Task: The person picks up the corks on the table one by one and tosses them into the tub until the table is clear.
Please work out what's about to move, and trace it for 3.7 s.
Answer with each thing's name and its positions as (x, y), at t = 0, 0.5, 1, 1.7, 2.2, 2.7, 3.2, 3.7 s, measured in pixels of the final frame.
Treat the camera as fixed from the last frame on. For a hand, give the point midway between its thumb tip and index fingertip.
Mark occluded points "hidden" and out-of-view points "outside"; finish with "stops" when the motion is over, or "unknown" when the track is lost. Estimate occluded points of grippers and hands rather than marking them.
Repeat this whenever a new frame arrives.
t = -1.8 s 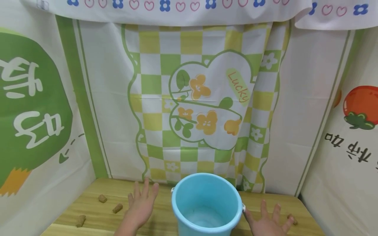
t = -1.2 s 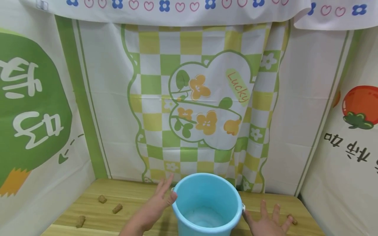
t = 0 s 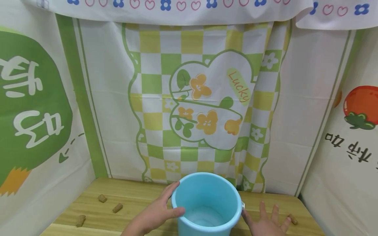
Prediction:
right hand: (246, 203) (245, 204) (246, 205) (246, 206) (245, 206) (247, 198) (258, 192) (274, 192)

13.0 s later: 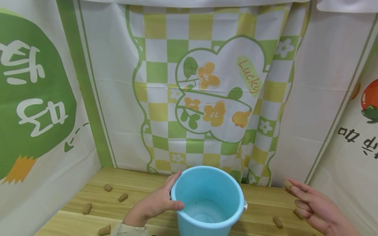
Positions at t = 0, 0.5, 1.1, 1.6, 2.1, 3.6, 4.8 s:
brown cork: (288, 185) (259, 177) (233, 177) (231, 179) (231, 179) (213, 220) (213, 220)
right hand: (282, 182) (253, 174) (227, 175) (224, 175) (223, 176) (222, 174) (244, 172)

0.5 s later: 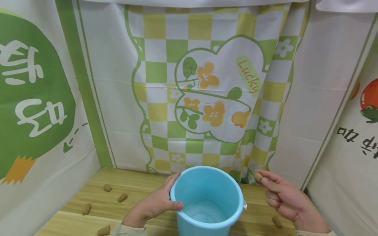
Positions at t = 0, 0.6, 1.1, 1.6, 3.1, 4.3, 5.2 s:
brown cork: (259, 177) (232, 178) (231, 179) (230, 180) (212, 221) stops
right hand: (253, 174) (226, 175) (223, 175) (222, 176) (222, 174) (243, 172) (302, 182)

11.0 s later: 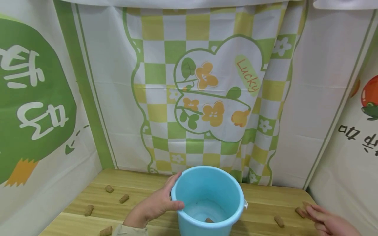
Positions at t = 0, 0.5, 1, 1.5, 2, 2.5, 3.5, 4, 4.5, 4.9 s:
brown cork: (306, 207) (287, 191) (273, 181) (261, 174) (240, 175) (233, 178) (229, 183) (227, 186) (195, 217) hidden
right hand: (298, 202) (280, 186) (267, 178) (253, 171) (231, 172) (224, 174) unknown

